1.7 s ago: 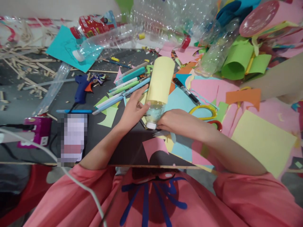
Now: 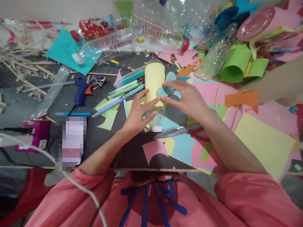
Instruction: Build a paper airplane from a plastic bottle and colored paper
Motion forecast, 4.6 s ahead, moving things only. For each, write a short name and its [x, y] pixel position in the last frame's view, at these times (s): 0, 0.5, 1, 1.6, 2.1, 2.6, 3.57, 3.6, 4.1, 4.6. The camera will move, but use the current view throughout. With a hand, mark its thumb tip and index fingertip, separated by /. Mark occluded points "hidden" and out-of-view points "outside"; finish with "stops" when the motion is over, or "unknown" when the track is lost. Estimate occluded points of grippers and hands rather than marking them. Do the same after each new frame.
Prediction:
plastic bottle wrapped in yellow paper: [155, 95] [155, 95] [155, 94] [156, 91] [158, 89] [158, 98] [157, 104] [157, 104] [156, 107] [155, 105]
light blue rounded paper cutout: [167, 88] [166, 85] [167, 87] [172, 78] [175, 74] [198, 80] hidden hidden hidden hidden
left hand: [156, 113]/[159, 99] [158, 116]/[152, 89] [159, 117]/[152, 87] [159, 119]/[144, 83] [162, 119]/[144, 81] [163, 116]/[148, 87] unknown
right hand: [160, 98]/[158, 87] [158, 110]/[156, 83] [158, 113]/[156, 79] [151, 105]/[155, 79] [154, 105]/[158, 79] [231, 50]/[189, 93] [162, 119]/[157, 110] [162, 119]/[157, 110] [161, 123]/[154, 115] [161, 122]/[152, 110]

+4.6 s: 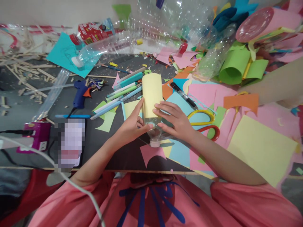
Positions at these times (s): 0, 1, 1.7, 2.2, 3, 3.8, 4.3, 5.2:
dark blue hot glue gun: [81, 91] [74, 72] [122, 65] [123, 64] [118, 63] [112, 63] [123, 67] [121, 67]
left hand: [156, 126]/[143, 100] [90, 86]/[80, 88] [128, 86]/[115, 72] [130, 84]/[115, 64] [124, 84]/[109, 67] [125, 86]/[106, 71] [122, 91]/[115, 75] [123, 87]/[114, 74]

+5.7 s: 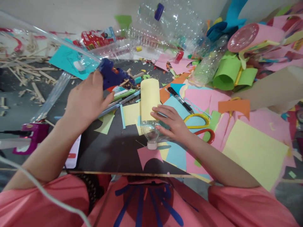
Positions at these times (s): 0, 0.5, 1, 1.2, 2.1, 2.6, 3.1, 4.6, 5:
light blue rounded paper cutout: hidden hidden hidden hidden [165, 73] [150, 94] [153, 92] [144, 88] [144, 89]
dark blue hot glue gun: [111, 74] [76, 93] [79, 97] stops
left hand: [126, 94]/[100, 79] [94, 101]/[73, 98] [150, 110]/[155, 110] [147, 108]/[153, 107] [149, 116]/[157, 113] [152, 118]/[147, 98] [154, 120]/[141, 93] [155, 119]/[145, 96] [155, 118]/[149, 99]
right hand: [155, 126]/[148, 114] [156, 126]/[149, 114] [155, 126]/[149, 112] [161, 121]/[150, 111] [166, 69]/[165, 80] [147, 94]/[167, 97] [151, 87]/[154, 77] [152, 92]/[146, 93] [146, 102]/[137, 103]

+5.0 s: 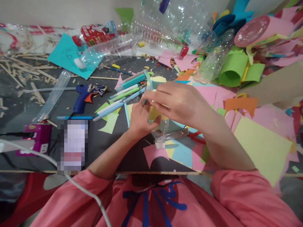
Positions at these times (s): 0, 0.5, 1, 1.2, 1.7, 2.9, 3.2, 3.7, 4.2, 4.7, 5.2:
light blue rounded paper cutout: [151, 86] [150, 78] [171, 62] [163, 75] [160, 80] [160, 80] [162, 79] [161, 80] [159, 80] [157, 84] [158, 85]
left hand: [160, 116]/[154, 96] [162, 118]/[157, 96] [161, 118]/[158, 97] [161, 118]/[158, 97] [161, 118]/[158, 97] [160, 117]/[158, 98] [161, 117]/[159, 98] [161, 117]/[159, 98] [162, 117]/[159, 98] [158, 117]/[161, 102] [155, 112]/[155, 92]
right hand: [154, 100]/[144, 101] [154, 93]/[151, 98] [181, 44]/[186, 48] [165, 59]/[171, 63] [159, 67]/[164, 69] [160, 78]/[160, 68] [163, 92]/[162, 89] [158, 98]/[155, 84] [152, 100]/[152, 84] [152, 104]/[149, 89] [158, 104]/[160, 98]

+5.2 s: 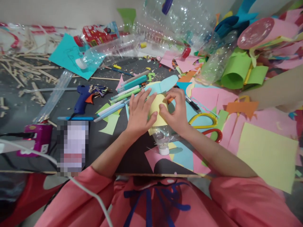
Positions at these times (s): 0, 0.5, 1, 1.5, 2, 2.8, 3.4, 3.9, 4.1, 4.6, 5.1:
left hand: [156, 113]/[157, 94] [154, 113]/[158, 94] [153, 112]/[156, 92] [153, 111]/[153, 91] [154, 113]/[154, 93] [153, 114]/[147, 88] [153, 112]/[154, 94] [153, 112]/[155, 94] [153, 113]/[154, 92] [154, 113]/[152, 88] [153, 112]/[157, 91]
right hand: [160, 105]/[162, 99] [153, 106]/[163, 83] [154, 107]/[166, 87] [152, 111]/[157, 90] [153, 112]/[153, 91] [152, 112]/[152, 88] [153, 111]/[152, 92] [153, 111]/[151, 92] [153, 112]/[153, 92] [153, 111]/[156, 88] [152, 111]/[152, 98]

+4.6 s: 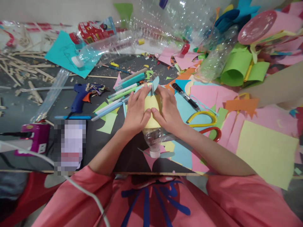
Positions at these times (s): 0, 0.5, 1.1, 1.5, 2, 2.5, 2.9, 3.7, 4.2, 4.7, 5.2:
light blue rounded paper cutout: [154, 86] [157, 87] [158, 87] [155, 87] [149, 88] [147, 88] [148, 88] [150, 89] [154, 86] [157, 86] [156, 87]
left hand: [152, 111]/[149, 86] [151, 110]/[155, 89] [150, 110]/[155, 90] [151, 112]/[148, 89] [151, 112]/[149, 91] [151, 112]/[149, 91] [151, 111]/[149, 91] [151, 111]/[150, 93] [151, 112]/[152, 91] stops
right hand: [151, 110]/[154, 85] [150, 110]/[149, 96] [151, 110]/[151, 93] [152, 110]/[148, 94] [152, 109]/[148, 103] [149, 110]/[147, 91] [150, 109]/[147, 88] [149, 107]/[145, 96] [151, 107]/[150, 96] [151, 107]/[150, 98] [151, 107]/[150, 99]

